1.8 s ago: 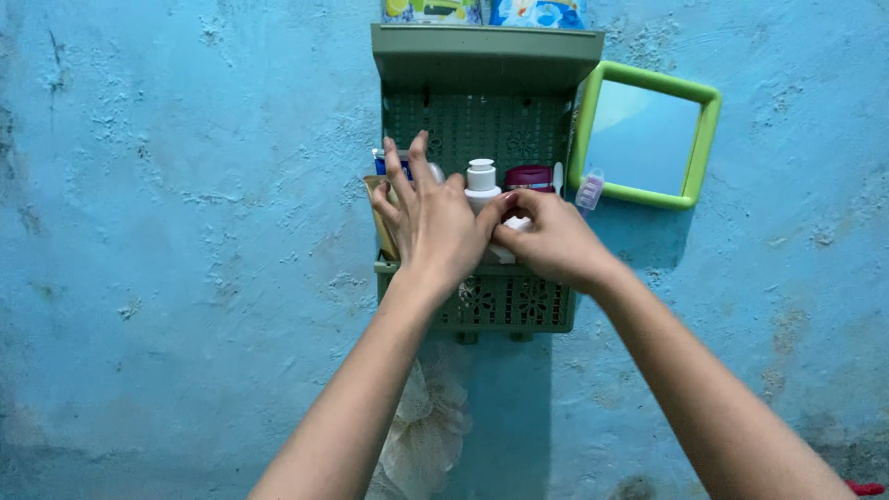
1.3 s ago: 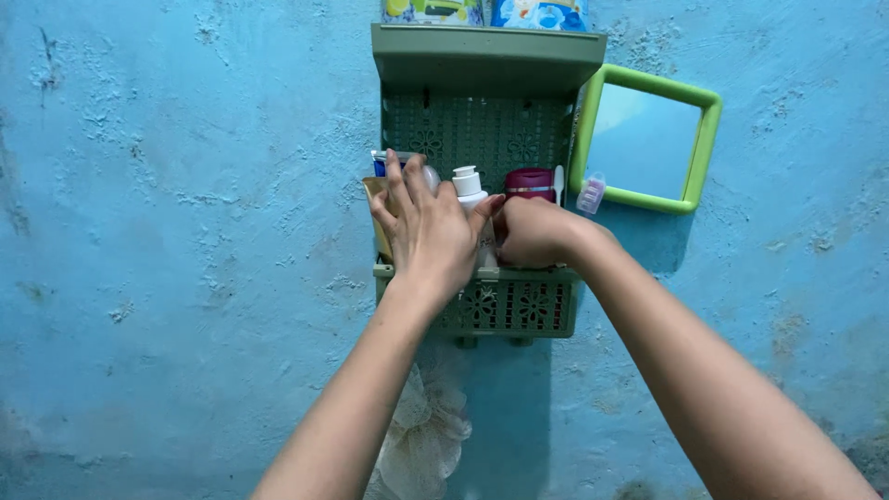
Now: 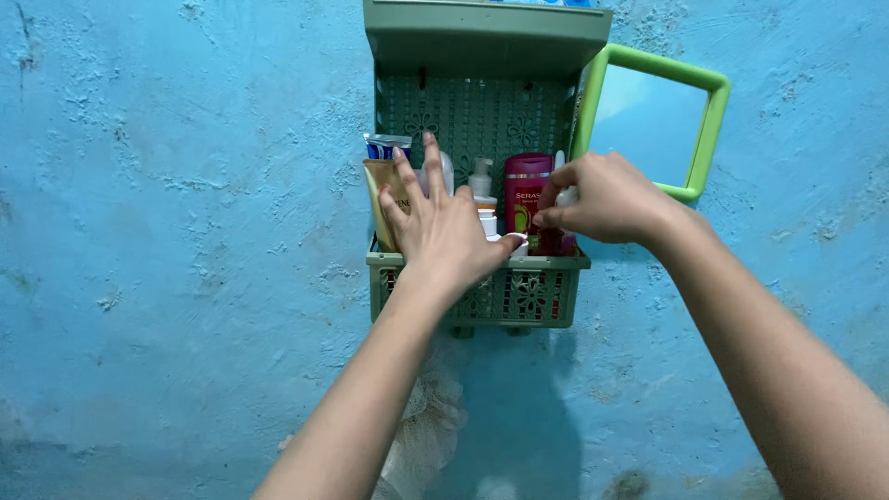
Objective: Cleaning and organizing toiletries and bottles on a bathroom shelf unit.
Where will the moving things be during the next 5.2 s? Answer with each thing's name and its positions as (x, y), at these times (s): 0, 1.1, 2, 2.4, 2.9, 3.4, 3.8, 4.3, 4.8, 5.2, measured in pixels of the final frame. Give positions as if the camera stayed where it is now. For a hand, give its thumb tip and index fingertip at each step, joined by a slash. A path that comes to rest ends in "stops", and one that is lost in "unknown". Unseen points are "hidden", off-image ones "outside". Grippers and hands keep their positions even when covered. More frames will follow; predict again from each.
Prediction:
gold Pantene tube: (383, 203) (383, 203) (383, 203) (383, 203) (383, 203) (383, 203) (383, 203) (390, 174) (379, 180) (377, 189)
white toothbrush: (558, 167) (558, 167) (540, 182) (545, 183) (579, 164) (562, 188) (570, 174) stops
purple toothbrush with head cap: (589, 195) (589, 195) (563, 181) (567, 181) (597, 161) (585, 198) (587, 190) stops
small white wipe: (567, 197) (630, 225) (571, 203) (569, 201) (609, 174) (591, 213) (658, 174) (512, 148) (491, 170) (493, 172)
left hand: (516, 243)/(458, 201) (506, 236)/(486, 208) (501, 232)/(479, 200) (501, 232)/(478, 197) (497, 235)/(477, 197) (492, 234)/(475, 170) (456, 197)/(428, 152) (413, 179)/(374, 135) (403, 186)/(355, 153) (402, 194)/(353, 160)
right hand: (540, 220)/(547, 203) (599, 210)/(634, 199) (547, 211)/(559, 209) (547, 212)/(569, 210) (563, 189)/(584, 193) (553, 223)/(573, 226) (616, 153)/(659, 150) (506, 159)/(491, 137) (462, 193)/(482, 157) (483, 191)/(500, 155)

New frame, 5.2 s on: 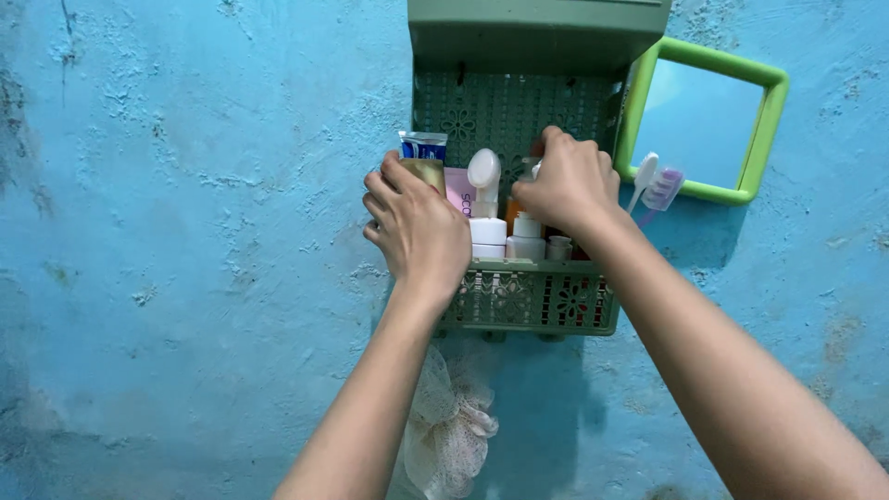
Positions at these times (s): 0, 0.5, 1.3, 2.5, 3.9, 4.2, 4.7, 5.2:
gold Pantene tube: (422, 187) (422, 188) (430, 180) (430, 176) (431, 176) (433, 176) (444, 183) (444, 181)
small white wipe: (535, 171) (517, 133) (506, 151) hidden (537, 94) (541, 122) (540, 156) (562, 148)
pink tube: (457, 193) (457, 193) (463, 189) (494, 186) (476, 173) stops
orange pump bottle: (518, 208) (535, 192) stops
left hand: (439, 192)/(388, 156) (433, 205)/(386, 159) (495, 217)/(446, 181) (491, 224)/(444, 195) (453, 191)/(415, 148) (439, 188)/(393, 140) (443, 198)/(389, 142) (444, 189)/(403, 147)
right hand: (523, 190)/(542, 152) (504, 133)/(504, 120) (475, 153)/(495, 139) (491, 158)/(481, 134) (526, 105)/(505, 95) (518, 129)/(513, 125) (521, 165)/(523, 152) (534, 149)/(545, 149)

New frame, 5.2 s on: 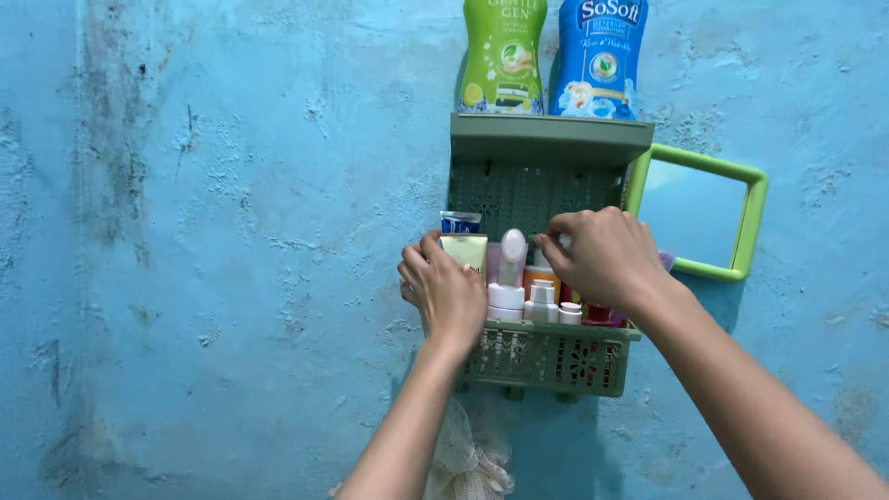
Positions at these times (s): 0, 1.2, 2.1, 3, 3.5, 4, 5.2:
green Gentle Gen bottle: (503, 49) (503, 49) (506, 6) outside outside outside outside
blue SoSoft bottle: (599, 53) (599, 53) (616, 5) outside outside outside outside
gold Pantene tube: (467, 264) (461, 253) (471, 234) stops
left hand: (466, 270)/(435, 235) (470, 235)/(443, 209) (525, 45)/(446, 22) (554, 44)/(470, 30) (542, 39)/(466, 28) (540, 32)/(461, 8) (566, 61)/outside
right hand: (540, 242)/(550, 241) (635, 139)/(630, 132) (615, 69)/(679, 52) (580, 39)/(656, 45) (577, 45)/(653, 43) outside outside

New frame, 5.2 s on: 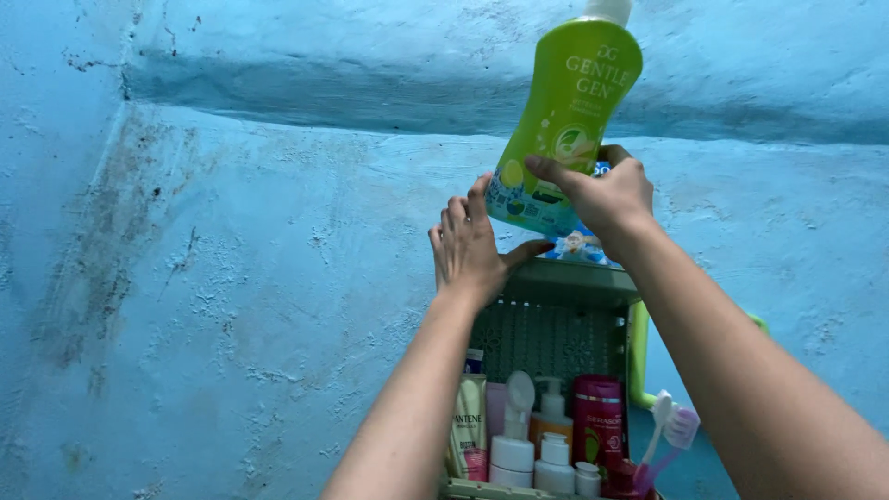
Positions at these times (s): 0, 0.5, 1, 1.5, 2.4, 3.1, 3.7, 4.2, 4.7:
green Gentle Gen bottle: (565, 118) (578, 135) (580, 138) (624, 137) (585, 173) (535, 211) (523, 219) (523, 191) (561, 167)
small white wipe: hidden hidden hidden (635, 257) (634, 279) (617, 313) hidden hidden hidden
left hand: (548, 249)/(483, 172) (549, 218)/(513, 204) (570, 235)/(525, 207) (568, 223)/(540, 189) (531, 209)/(547, 236) (519, 235)/(498, 256) (499, 244)/(484, 253) (517, 234)/(479, 243) (550, 251)/(512, 225)
right hand: (530, 164)/(578, 155) (575, 171)/(607, 166) (547, 172)/(584, 178) (585, 165)/(592, 174) (588, 193)/(555, 208) (548, 223)/(560, 235) (538, 237)/(569, 234) (515, 205)/(565, 211) (526, 202)/(559, 214)

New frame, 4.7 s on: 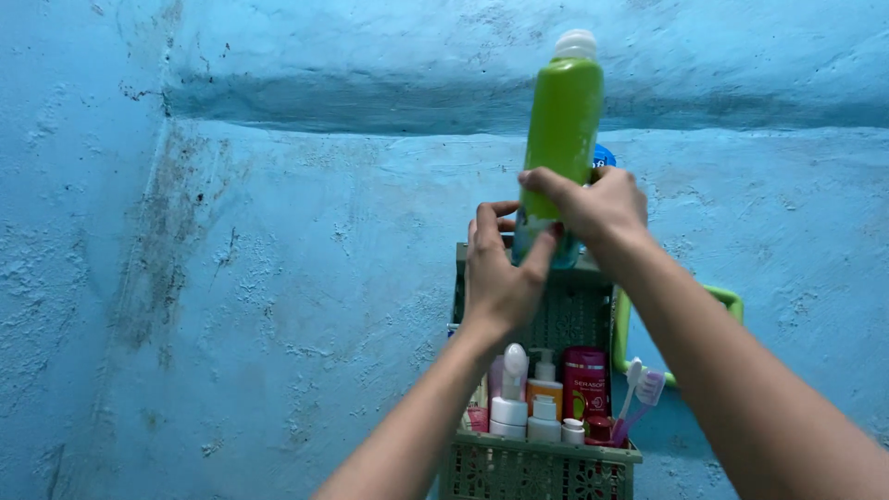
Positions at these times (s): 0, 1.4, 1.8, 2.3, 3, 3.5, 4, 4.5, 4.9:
green Gentle Gen bottle: (560, 150) (519, 122) (516, 138) (509, 147) (511, 179) (502, 185) (502, 197) (501, 198) (505, 184)
left hand: (550, 230)/(515, 207) (516, 187)/(471, 168) (507, 206)/(470, 177) (502, 209)/(466, 189) (509, 232)/(470, 216) (505, 235)/(468, 230) (502, 237)/(466, 234) (492, 235)/(466, 238) (498, 226)/(452, 217)
right hand: (527, 184)/(561, 195) (525, 169)/(534, 161) (517, 188)/(536, 171) (510, 188)/(526, 179) (513, 216)/(535, 226) (508, 216)/(527, 224) (510, 225)/(544, 222) (512, 231)/(538, 222) (518, 228)/(531, 219)

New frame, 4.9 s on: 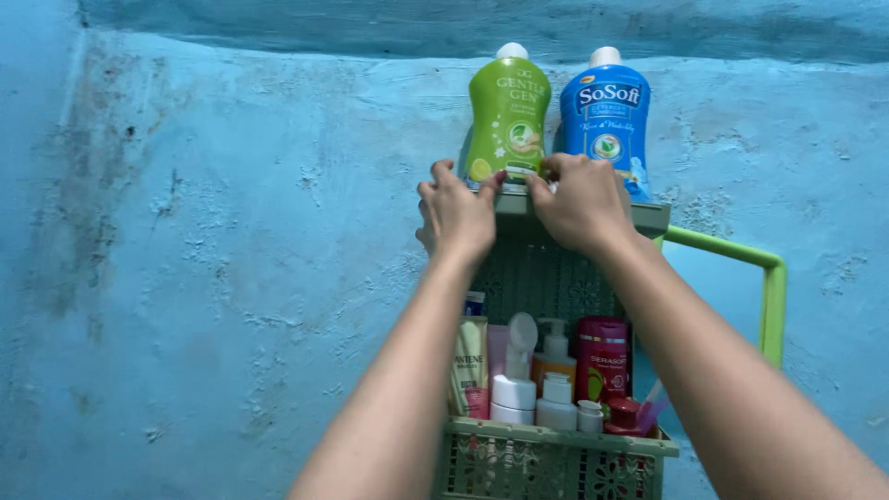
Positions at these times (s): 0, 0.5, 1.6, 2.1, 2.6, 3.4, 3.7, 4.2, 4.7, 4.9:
green Gentle Gen bottle: (508, 121) (515, 132) (541, 137) stops
blue SoSoft bottle: (606, 128) (606, 128) (622, 137) (639, 103) (696, 76) (758, 133) (757, 170) (748, 211) (743, 193) (774, 213)
left hand: (501, 174)/(444, 163) (503, 197)/(503, 155) (593, 196)/(568, 148) (597, 195)/(569, 141) (606, 198)/(577, 135) (700, 216)/(630, 192) (706, 241)/(651, 213) (697, 268)/(649, 227) (695, 306)/(595, 218) (694, 322)/(599, 222)
right hand: (526, 176)/(541, 165) (609, 189)/(621, 167) (581, 184)/(653, 187) (588, 161)/(670, 138) (640, 113)/(705, 99) (680, 164)/(741, 167) (681, 204)/(728, 205) (674, 226)/(692, 242) (612, 224)/(706, 205) (610, 222)/(693, 234)

